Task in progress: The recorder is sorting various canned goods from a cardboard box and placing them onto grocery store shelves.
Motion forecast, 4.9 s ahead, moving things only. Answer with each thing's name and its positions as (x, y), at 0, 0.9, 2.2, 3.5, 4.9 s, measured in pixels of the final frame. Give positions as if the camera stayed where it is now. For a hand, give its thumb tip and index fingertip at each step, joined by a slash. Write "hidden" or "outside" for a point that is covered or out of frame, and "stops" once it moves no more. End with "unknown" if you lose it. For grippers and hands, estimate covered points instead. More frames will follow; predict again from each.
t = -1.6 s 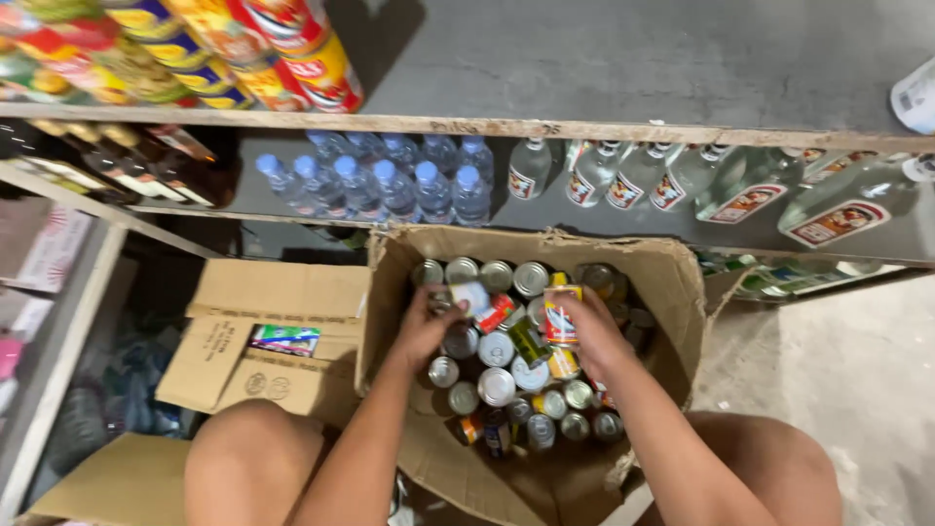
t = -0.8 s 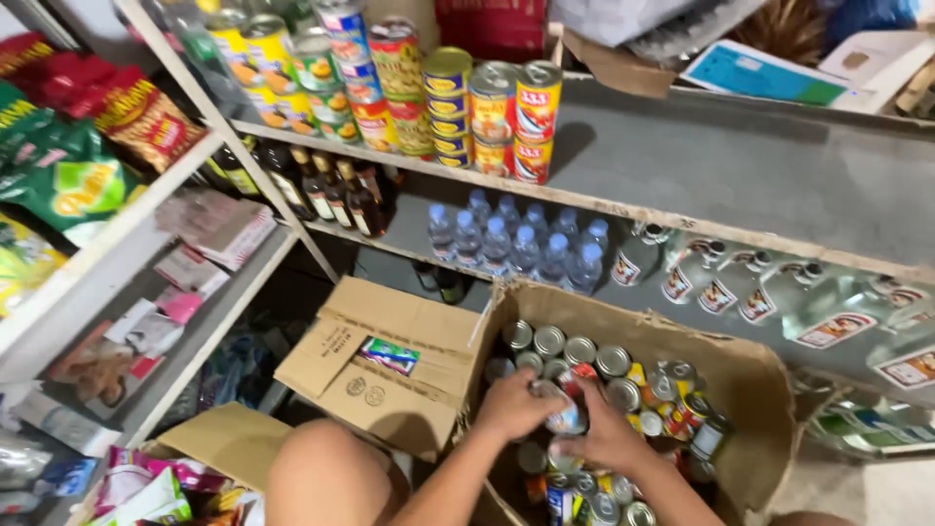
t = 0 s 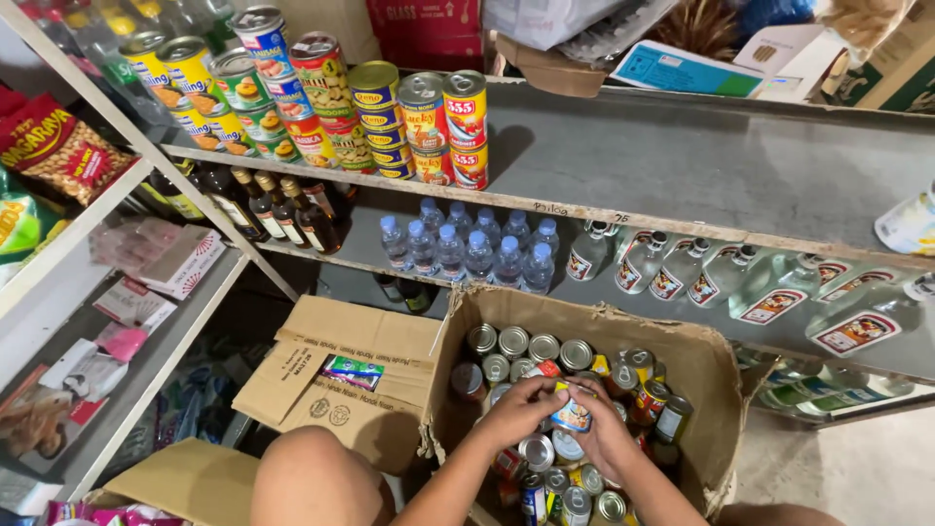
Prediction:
blue and yellow Cow Bell milk can: (571, 411) (564, 396) (560, 395) (588, 380) (580, 385)
blue and yellow Cow Bell milk can: hidden hidden hidden (491, 423) (538, 415)
left hand: (565, 397)/(565, 391) (560, 395)/(552, 391) (548, 396)/(547, 376) (500, 428)/(480, 409) (532, 388)/(531, 403)
right hand: (578, 389)/(566, 379) (579, 391)/(572, 385) (577, 385)/(569, 374) (604, 365)/(593, 369) (565, 395)/(558, 376)

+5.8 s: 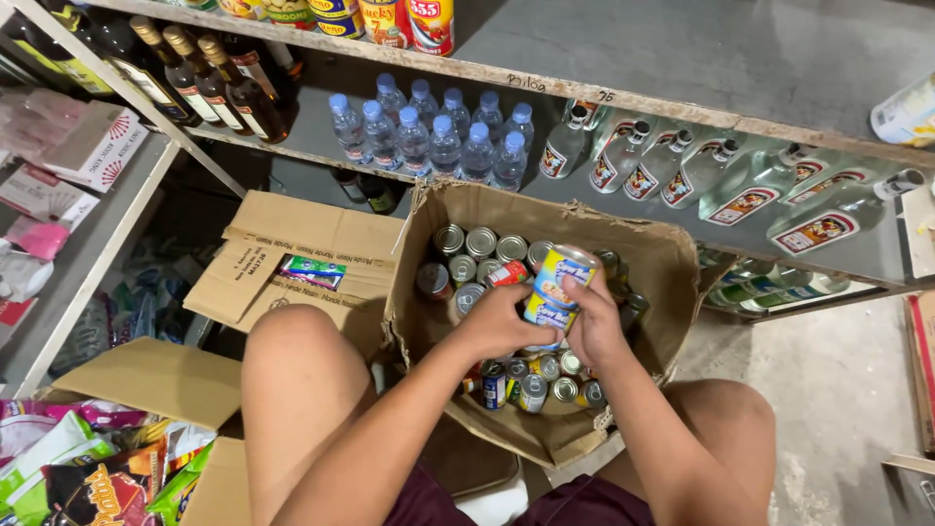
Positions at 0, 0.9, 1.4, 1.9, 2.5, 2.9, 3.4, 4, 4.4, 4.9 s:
blue and yellow Cow Bell milk can: (564, 275) (529, 246) (254, 98) (106, 6) (148, 54) (164, 67) (173, 64) outside outside outside
blue and yellow Cow Bell milk can: (548, 317) (498, 284) (251, 169) (120, 83) (155, 119) (169, 130) (178, 126) (120, 35) outside outside
left hand: (556, 336)/(548, 307) (509, 313)/(492, 265) (208, 171)/(191, 126) outside outside outside outside (111, 57)/outside (88, 14)/outside outside
right hand: (569, 277)/(565, 250) (502, 269)/(519, 239) (227, 138)/(251, 76) (88, 47)/outside (128, 94)/(136, 45) (143, 103)/(150, 46) (152, 97)/(164, 50) outside outside outside

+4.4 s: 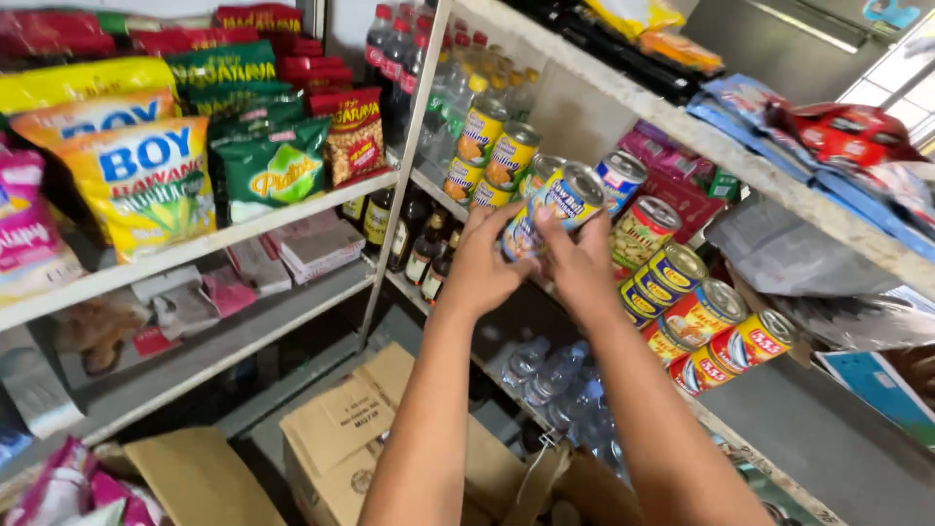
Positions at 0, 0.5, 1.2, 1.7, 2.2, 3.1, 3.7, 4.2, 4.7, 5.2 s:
blue and yellow Cow Bell milk can: (568, 199) (569, 125) (602, 94) (707, 120) (715, 157) (673, 320) (664, 325) (669, 328) (675, 328) (678, 333)
blue and yellow Cow Bell milk can: (526, 234) (542, 171) (562, 132) (575, 143) stops
stack of short green cans: (538, 177) (538, 177) (538, 177) (538, 177) (547, 191) (547, 198) (543, 202) (552, 201) stops
left hand: (536, 258)/(525, 198) (550, 192)/(528, 140) (581, 158)/(558, 108) (582, 166)/(559, 120) (553, 210)/(525, 161) (557, 220)/(522, 186) (547, 225)/(518, 192) (560, 196)/(535, 156) (548, 209)/(549, 163) (564, 207)/(549, 157)
right hand: (551, 204)/(569, 182) (552, 148)/(598, 109) (580, 125)/(631, 85) (691, 164)/(754, 129) (693, 196)/(759, 166) (659, 342)/(711, 309) (651, 350)/(701, 315) (656, 353)/(706, 318) (660, 354)/(710, 323) (663, 358)/(713, 329)

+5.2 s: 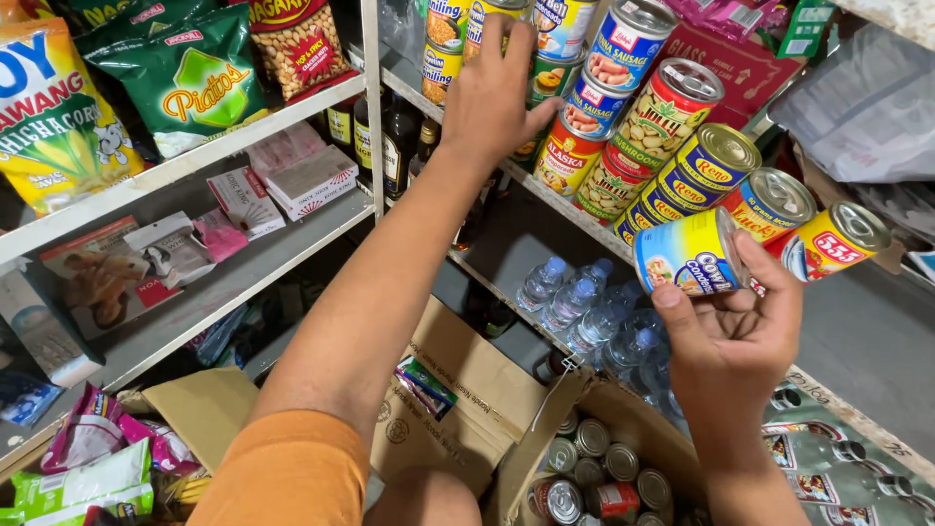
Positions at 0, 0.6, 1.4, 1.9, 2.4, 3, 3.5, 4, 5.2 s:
blue and yellow Cow Bell milk can: (690, 257) (627, 177) (585, 163) (578, 151) (480, 196) (470, 326) (630, 498) outside (496, 337)
left hand: (556, 103)/(527, 34) (550, 109)/(529, 30) (554, 99)/(524, 42) (539, 94)/(512, 46) (480, 199)/(472, 193) (470, 328)/(458, 297) (634, 521)/(628, 487) outside (526, 356)/(488, 309)
right hand: (668, 289)/(738, 249) (605, 209)/(674, 163) (564, 193)/(624, 148) (556, 182)/(615, 136) (481, 237)/(511, 169) (448, 361)/(475, 311) (607, 520)/(642, 478) outside (494, 378)/(540, 310)

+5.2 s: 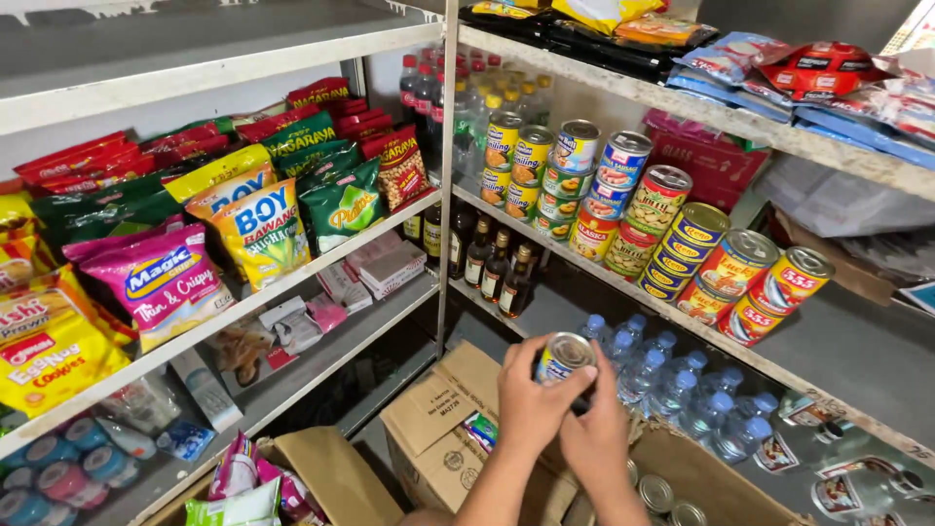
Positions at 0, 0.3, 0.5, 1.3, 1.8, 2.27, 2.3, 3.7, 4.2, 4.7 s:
blue and yellow Cow Bell milk can: (564, 364) (553, 353) (564, 358) (604, 397) (600, 427) (591, 363) (590, 359) (525, 157) (535, 117) (531, 123)
left hand: (589, 373)/(555, 343) (573, 359)/(541, 333) (545, 350)/(549, 335) (600, 404)/(590, 378) (602, 446)/(585, 407) (591, 376)/(575, 342) (591, 371)/(576, 338) (533, 166)/(511, 134) (541, 119)/(522, 92) (560, 179)/(524, 143)
right hand: (565, 398)/(593, 343) (550, 386)/(584, 337) (563, 367)/(578, 333) (611, 427)/(626, 382) (613, 475)/(625, 410) (600, 395)/(616, 342) (602, 389)/(617, 336) (530, 189)/(552, 150) (524, 197)/(537, 176) (540, 218)/(569, 199)

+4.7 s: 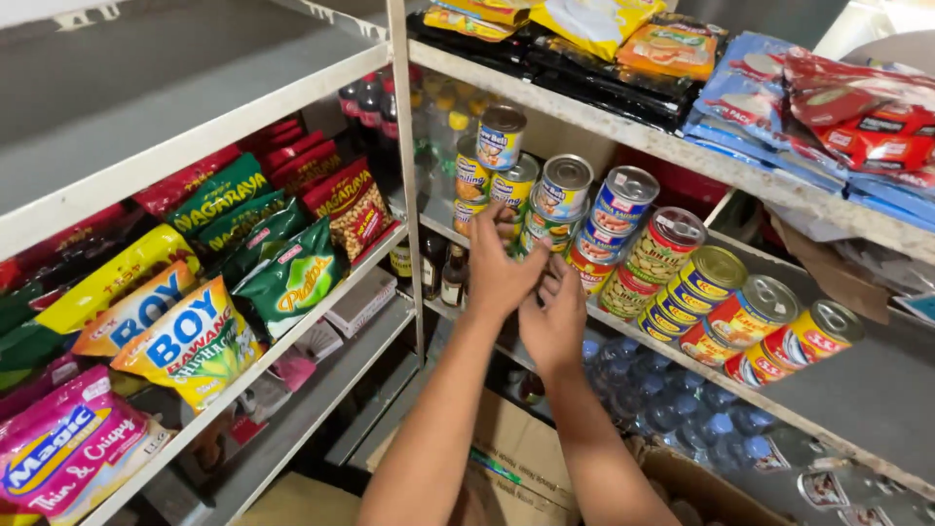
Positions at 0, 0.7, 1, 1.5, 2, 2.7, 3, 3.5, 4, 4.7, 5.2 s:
blue and yellow Cow Bell milk can: (562, 187) (554, 211) (503, 259) (569, 341) (631, 405) (713, 443) (691, 440) (620, 381) (519, 251) (551, 226) (552, 222)
stack of short green cans: (545, 234) (545, 234) (545, 234) (545, 234) (545, 234) (545, 234) (545, 234) (545, 234) (545, 234) (565, 235) (564, 236)
stack of Alaska can and blue sausage cans: (606, 234) (606, 234) (606, 234) (606, 234) (606, 234) (616, 254) (618, 248) (628, 241) stops
left hand: (545, 245)/(499, 202) (575, 234)/(547, 181) (515, 264)/(485, 232) (524, 309)/(513, 278) (561, 313)/(541, 292) (603, 311)/(573, 281) (603, 305)/(573, 279) (580, 309)/(579, 292) (550, 260)/(516, 225) (566, 236)/(557, 207) (571, 235)/(557, 204)
right hand: (523, 283)/(554, 256) (534, 358)/(555, 323) (531, 331)/(540, 309) (580, 336)/(571, 325) (645, 399)/(624, 378) (728, 444)/(734, 404) (709, 440)/(711, 396) (635, 379)/(623, 361) (558, 298)/(582, 272) (525, 274)/(587, 256) (526, 273)/(579, 256)

